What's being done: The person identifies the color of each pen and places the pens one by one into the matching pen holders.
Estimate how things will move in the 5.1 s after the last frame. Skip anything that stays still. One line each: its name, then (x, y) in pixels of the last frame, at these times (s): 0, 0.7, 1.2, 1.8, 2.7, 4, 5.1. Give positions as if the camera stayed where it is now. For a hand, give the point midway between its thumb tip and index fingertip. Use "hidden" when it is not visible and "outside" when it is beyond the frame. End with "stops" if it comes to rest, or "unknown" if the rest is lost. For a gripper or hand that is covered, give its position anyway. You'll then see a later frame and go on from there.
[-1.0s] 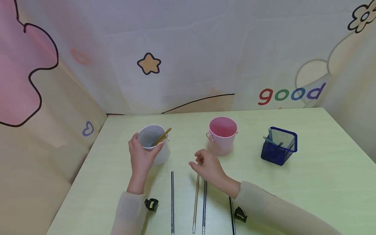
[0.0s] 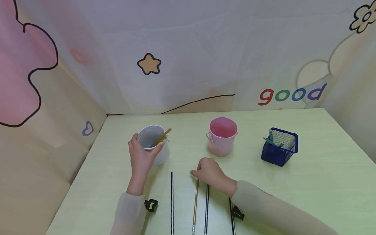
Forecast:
yellow pencil: (196, 201) (195, 200) (196, 200) (199, 201) (198, 201) (194, 197) (190, 192)
right hand: (197, 170) (198, 174) (197, 174) (199, 176) (196, 179) (191, 173) (188, 169)

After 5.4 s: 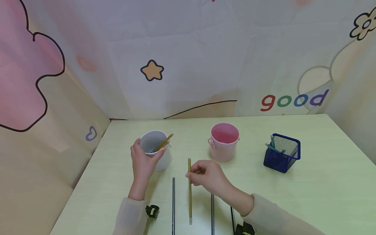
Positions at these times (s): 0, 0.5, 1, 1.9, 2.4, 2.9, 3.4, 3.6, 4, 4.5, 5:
yellow pencil: (190, 191) (186, 179) (187, 165) (187, 154) (183, 152) (176, 151) (172, 152) (172, 151) (170, 150) (167, 151) (163, 150)
right hand: (189, 171) (190, 164) (192, 158) (195, 152) (189, 151) (182, 150) (179, 151) (180, 150) (177, 149) (175, 149) (172, 149)

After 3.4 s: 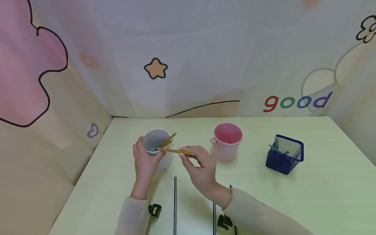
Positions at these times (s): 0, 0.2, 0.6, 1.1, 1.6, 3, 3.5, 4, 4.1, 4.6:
yellow pencil: (176, 151) (175, 151) (173, 149) (170, 150) (166, 149) (164, 145) stops
right hand: (182, 150) (183, 150) (180, 149) (178, 148) (175, 148) (167, 148) (169, 148) (173, 146) (174, 146) (179, 145)

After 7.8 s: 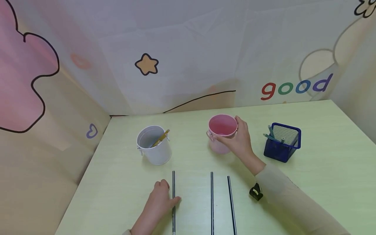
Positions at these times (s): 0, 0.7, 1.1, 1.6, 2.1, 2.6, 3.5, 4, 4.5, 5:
dark blue striped pencil: (174, 203) (174, 203) (174, 203) (173, 203) (172, 203) (169, 199) (169, 188) (166, 182) (170, 175) (172, 169)
left hand: (178, 188) (177, 189) (176, 190) (176, 191) (175, 190) (173, 188) (173, 182) (171, 177) (172, 172) (175, 166)

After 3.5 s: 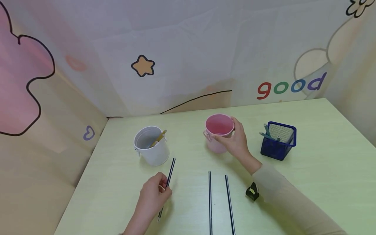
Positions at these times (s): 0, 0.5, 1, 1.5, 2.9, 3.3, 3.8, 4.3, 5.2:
dark blue striped pencil: (167, 189) (164, 183) (167, 175) (169, 169) (177, 155) (182, 151) (194, 139) (204, 132) (206, 131)
left hand: (171, 182) (169, 177) (170, 172) (172, 166) (183, 152) (189, 147) (199, 137) (207, 131) (207, 130)

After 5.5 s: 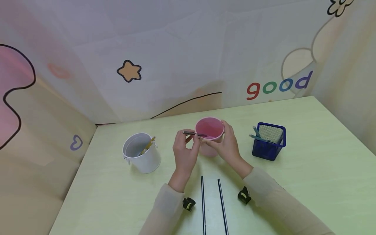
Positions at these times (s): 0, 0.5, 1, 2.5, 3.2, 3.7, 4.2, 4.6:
dark blue striped pencil: (196, 134) (198, 134) (200, 134) (205, 136) stops
left hand: (198, 132) (198, 133) (199, 133) (201, 138) (202, 147) (203, 160) (204, 170) (205, 179)

